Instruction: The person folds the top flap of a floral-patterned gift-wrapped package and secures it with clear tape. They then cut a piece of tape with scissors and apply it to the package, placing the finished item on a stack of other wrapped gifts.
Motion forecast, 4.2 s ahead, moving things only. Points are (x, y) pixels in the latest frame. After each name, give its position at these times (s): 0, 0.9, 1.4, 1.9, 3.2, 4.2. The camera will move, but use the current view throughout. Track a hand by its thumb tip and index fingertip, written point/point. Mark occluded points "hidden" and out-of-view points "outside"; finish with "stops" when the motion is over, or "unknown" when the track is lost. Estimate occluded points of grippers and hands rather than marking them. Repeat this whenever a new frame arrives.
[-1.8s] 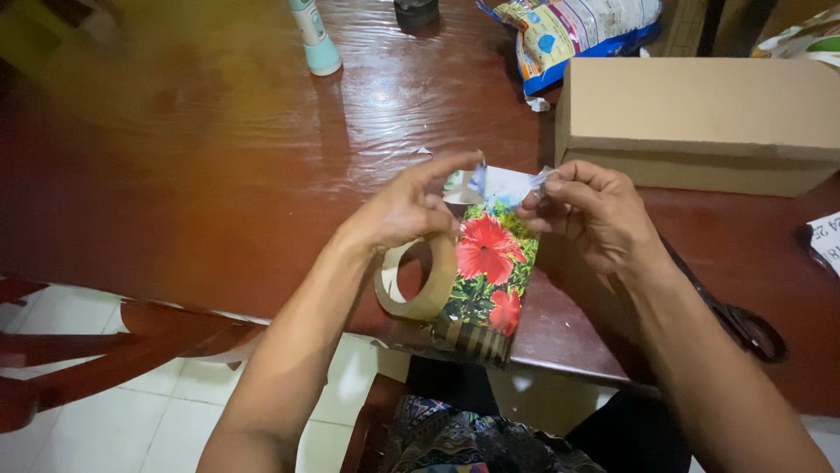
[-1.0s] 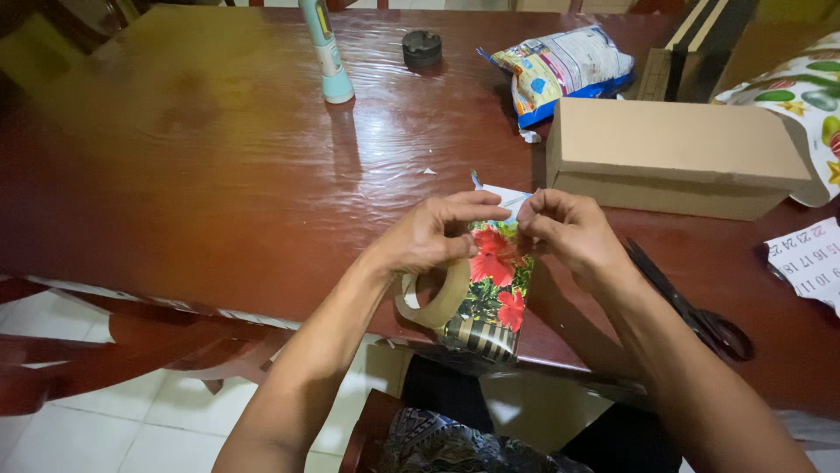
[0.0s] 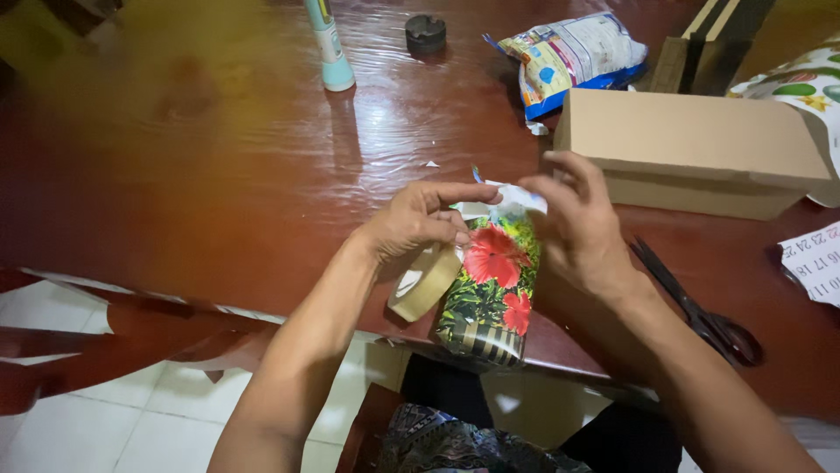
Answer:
red hibiscus gift-wrapped package: (492, 279) (496, 277) (494, 276) (490, 276) (506, 291) (511, 289)
roll of clear tape: (425, 282) (435, 290) (431, 291) (430, 295) (446, 292) (444, 293)
left hand: (462, 242)/(492, 195) (473, 251)/(506, 215) (472, 251)/(505, 215) (457, 244)/(492, 210) (459, 237)/(488, 203) (471, 241)/(492, 191)
right hand: (537, 218)/(528, 183) (520, 210)/(528, 199) (521, 210)/(513, 199) (515, 224)/(504, 204) (520, 199)/(526, 201) (511, 223)/(502, 206)

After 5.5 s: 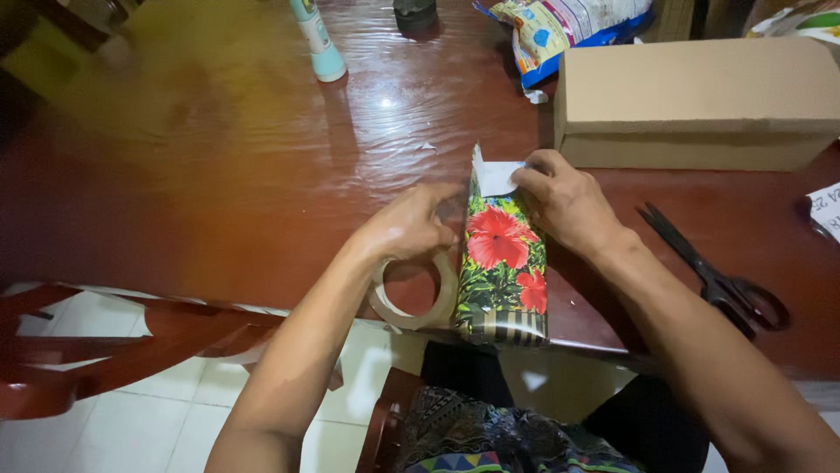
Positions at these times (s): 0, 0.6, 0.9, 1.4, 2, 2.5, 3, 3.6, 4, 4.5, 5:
red hibiscus gift-wrapped package: (503, 256) (504, 258) (501, 258) (505, 264) (512, 269) (566, 268) outside hidden hidden hidden hidden
roll of clear tape: (412, 286) (420, 284) (418, 282) (420, 291) (422, 292) (445, 272) (518, 293) (603, 273) (582, 269) (612, 259) (616, 262)
left hand: (451, 242)/(467, 189) (459, 237)/(476, 175) (463, 237)/(483, 175) (463, 243)/(489, 175) (475, 243)/(484, 182) (469, 221)/(485, 146) (508, 241)/(536, 137) (601, 210)/(636, 114) (589, 210)/(613, 128) (598, 202)/(647, 111) (593, 208)/(648, 119)
right hand: (525, 199)/(516, 179) (521, 216)/(502, 186) (532, 227)/(494, 192) (564, 235)/(573, 180) (546, 352)/(543, 280) (562, 360)/(596, 267) (784, 390)/outside unknown

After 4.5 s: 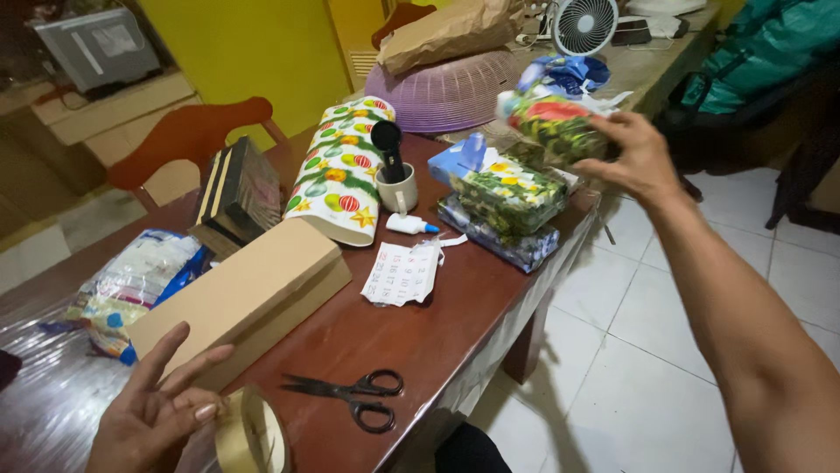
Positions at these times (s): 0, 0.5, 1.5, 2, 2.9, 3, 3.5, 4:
red hibiscus gift-wrapped package: (554, 126) (534, 132) (518, 192) stops
roll of clear tape: (252, 436) (262, 432) (265, 406) (305, 402) (435, 330) (432, 335) (431, 347) (387, 385)
left hand: (201, 415)/(183, 334) (209, 417)/(193, 336) (226, 381)/(163, 311) (270, 357)/(212, 274) (419, 292)/(374, 228) (417, 292)/(371, 229) (407, 304)/(364, 237) (353, 326)/(298, 252)
right hand: (578, 169)/(591, 120) (567, 174)/(560, 134) (336, 354)/(325, 295) (528, 227)/(557, 172) (566, 212)/(594, 187) (564, 212)/(592, 190) (543, 227)/(551, 203) (418, 320)/(407, 281)

